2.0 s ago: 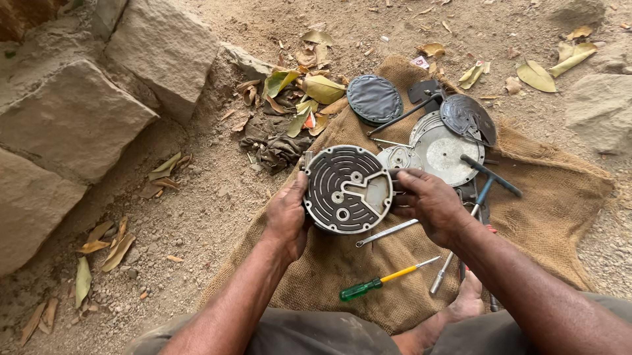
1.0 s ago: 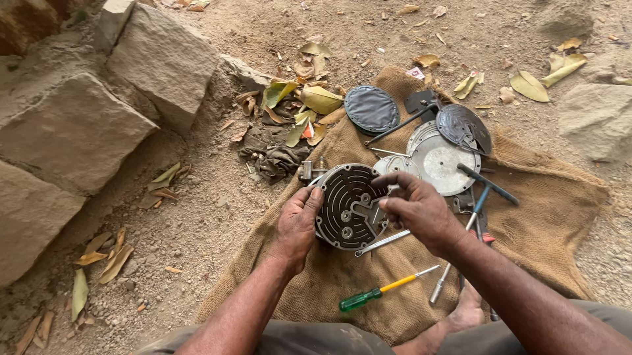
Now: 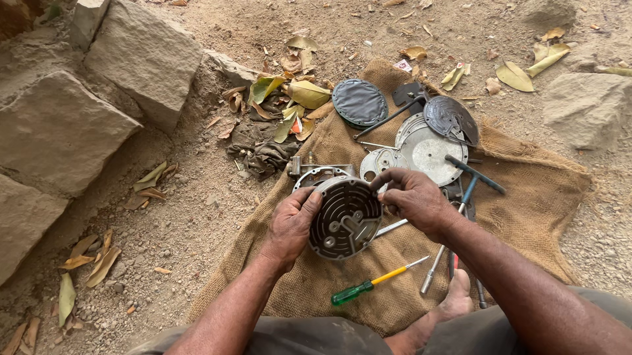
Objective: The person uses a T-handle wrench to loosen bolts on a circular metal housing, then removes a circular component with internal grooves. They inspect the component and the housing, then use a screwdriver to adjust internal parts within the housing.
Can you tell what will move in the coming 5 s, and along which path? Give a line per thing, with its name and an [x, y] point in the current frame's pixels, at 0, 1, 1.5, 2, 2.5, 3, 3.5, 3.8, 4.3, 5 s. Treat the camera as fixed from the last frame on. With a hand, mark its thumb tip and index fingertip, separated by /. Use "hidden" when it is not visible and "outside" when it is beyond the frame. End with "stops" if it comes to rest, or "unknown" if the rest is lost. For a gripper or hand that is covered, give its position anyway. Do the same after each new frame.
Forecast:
round grooved metal casing: [345, 217] [336, 206] [332, 209] [402, 155] [434, 147] [439, 141] [376, 182] [365, 195] [353, 201] [310, 185]
black slotted gasket: [344, 217] [331, 204] [328, 208] [380, 172] [413, 162] [341, 258] [341, 258] [341, 258] [341, 258] [340, 251]
left hand: [317, 192]/[328, 191] [291, 177]/[311, 185] [293, 183]/[306, 186] [278, 176]/[287, 178] [291, 180]/[290, 184] [291, 175]/[288, 171] [308, 185]/[329, 183] [318, 191]/[328, 180] [314, 192]/[317, 186] [274, 185]/[278, 182]
right hand: [380, 198]/[369, 192] [374, 195]/[365, 191] [373, 198]/[364, 193] [405, 173]/[407, 151] [434, 144]/[445, 125] [440, 141]/[462, 120] [419, 155]/[404, 148] [404, 168]/[386, 168] [390, 180]/[379, 177] [365, 241]/[370, 224]

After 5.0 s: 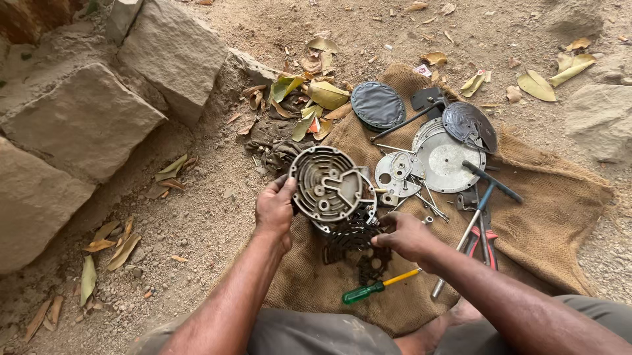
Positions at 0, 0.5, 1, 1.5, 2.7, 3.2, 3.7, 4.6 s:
black slotted gasket: [355, 245] [398, 184] [379, 192] [365, 197] [402, 197] [393, 204] [391, 200] [425, 132]
left hand: [291, 181]/[294, 179] [297, 193]/[291, 188] [297, 195]/[290, 187] [322, 176]/[326, 191] [296, 182]/[316, 190] [314, 202]/[310, 183] [304, 196]/[304, 178] [306, 203]/[294, 195]
right hand: [376, 241]/[382, 225] [418, 181]/[417, 171] [396, 193]/[392, 179] [392, 195]/[386, 182] [384, 197]/[382, 185] [388, 184]/[377, 167] [382, 173]/[380, 164] [425, 157]/[426, 153]

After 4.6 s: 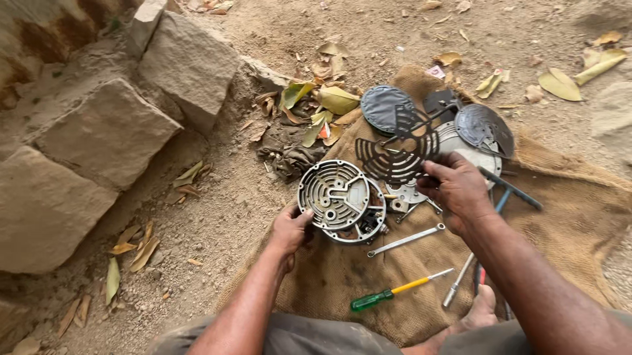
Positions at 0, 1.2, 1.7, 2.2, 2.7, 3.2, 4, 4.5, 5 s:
round grooved metal casing: [333, 194] [337, 199] [348, 237] [351, 239] [351, 231] [348, 221] stops
black slotted gasket: [399, 151] [400, 178] [358, 230] [359, 236] [360, 227] [355, 212] [354, 209] [354, 210] [353, 216]
left hand: [310, 212]/[300, 203] [308, 196]/[310, 187] [316, 199]/[329, 204] [320, 202]/[330, 205] [312, 200]/[325, 202] [307, 197]/[319, 196] [305, 197]/[317, 192] [308, 197]/[318, 192] [310, 196]/[321, 192]
right hand: [428, 163]/[429, 159] [429, 164]/[423, 159] [372, 198]/[365, 194] [370, 205]/[366, 192] [381, 187]/[385, 175] [387, 204]/[386, 191] [388, 203]/[386, 192] [385, 204]/[389, 199] [376, 213]/[377, 193]

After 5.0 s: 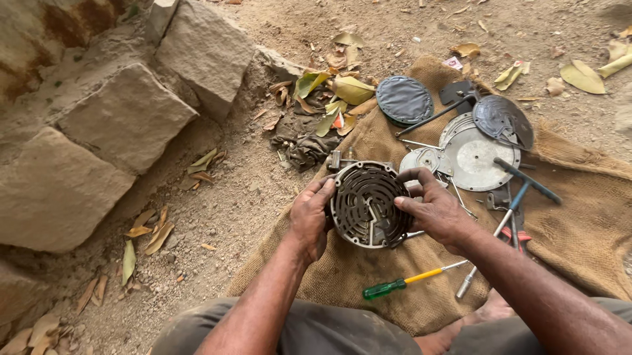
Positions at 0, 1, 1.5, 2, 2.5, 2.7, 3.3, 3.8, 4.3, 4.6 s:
round grooved metal casing: [368, 204] [364, 210] [365, 227] [366, 228] [367, 217] [373, 214] [374, 213] [371, 214] [370, 218] [370, 221]
black slotted gasket: [372, 203] [366, 202] [372, 221] [366, 223] [367, 213] [373, 210] [373, 209] [371, 210] [370, 214] [370, 217]
left hand: [331, 181]/[341, 178] [320, 179]/[336, 185] [333, 184]/[345, 191] [332, 184]/[345, 192] [335, 185]/[345, 185] [340, 217]/[346, 175] [333, 214]/[348, 172] [333, 209]/[347, 177] [337, 202]/[343, 184] [339, 202]/[341, 187]
right hand: [396, 200]/[397, 181] [403, 187]/[402, 188] [400, 192]/[395, 193] [392, 194]/[398, 184] [391, 204]/[392, 187] [395, 199]/[395, 182] [399, 195]/[393, 185] [398, 196]/[395, 181] [392, 201]/[388, 184] [390, 203]/[386, 186]

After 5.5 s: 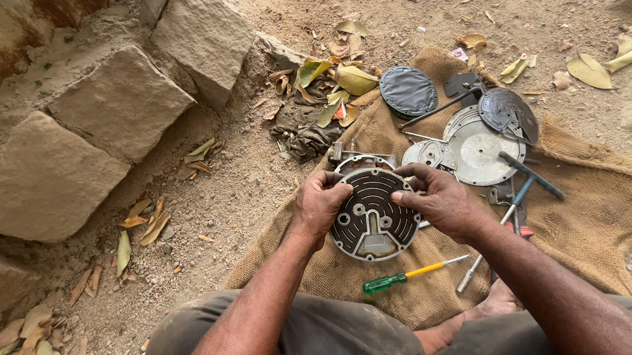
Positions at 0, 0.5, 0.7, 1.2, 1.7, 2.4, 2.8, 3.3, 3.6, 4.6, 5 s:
black slotted gasket: [373, 210] [375, 211] [376, 210] [376, 209] [376, 206] [375, 204] [376, 207] [364, 205] [365, 205] [374, 195] [374, 195]
left hand: [348, 190]/[345, 180] [347, 185]/[348, 183] [347, 186]/[347, 182] [349, 188]/[348, 181] [369, 190]/[353, 176] [368, 191]/[354, 173] [369, 193]/[352, 176] [339, 179]/[340, 183] [337, 180]/[339, 184] [336, 185]/[345, 186] [339, 195]/[350, 192]
right hand: [395, 196]/[392, 177] [394, 194]/[392, 179] [395, 195]/[393, 177] [395, 199]/[393, 175] [395, 192]/[394, 169] [394, 195]/[394, 165] [393, 197]/[394, 169] [408, 182]/[399, 169] [403, 203]/[395, 170] [414, 193]/[400, 182] [409, 189]/[402, 174]

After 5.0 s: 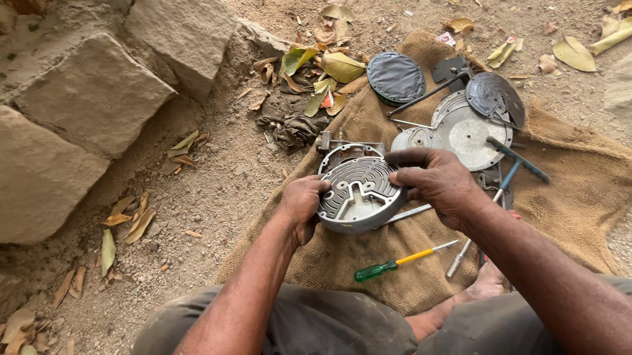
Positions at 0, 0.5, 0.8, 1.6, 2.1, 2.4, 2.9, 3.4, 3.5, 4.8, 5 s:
round grooved metal casing: [361, 195] [367, 192] [371, 182] [368, 178] stops
left hand: [324, 184]/[335, 181] [330, 183]/[335, 188] [330, 157]/[343, 173] [320, 154]/[333, 188] stops
right hand: [394, 176]/[387, 161] [401, 167]/[394, 155] [411, 162]/[401, 164] [411, 146]/[410, 165] [413, 147]/[411, 169] [413, 148]/[410, 168] [416, 146]/[411, 166] stops

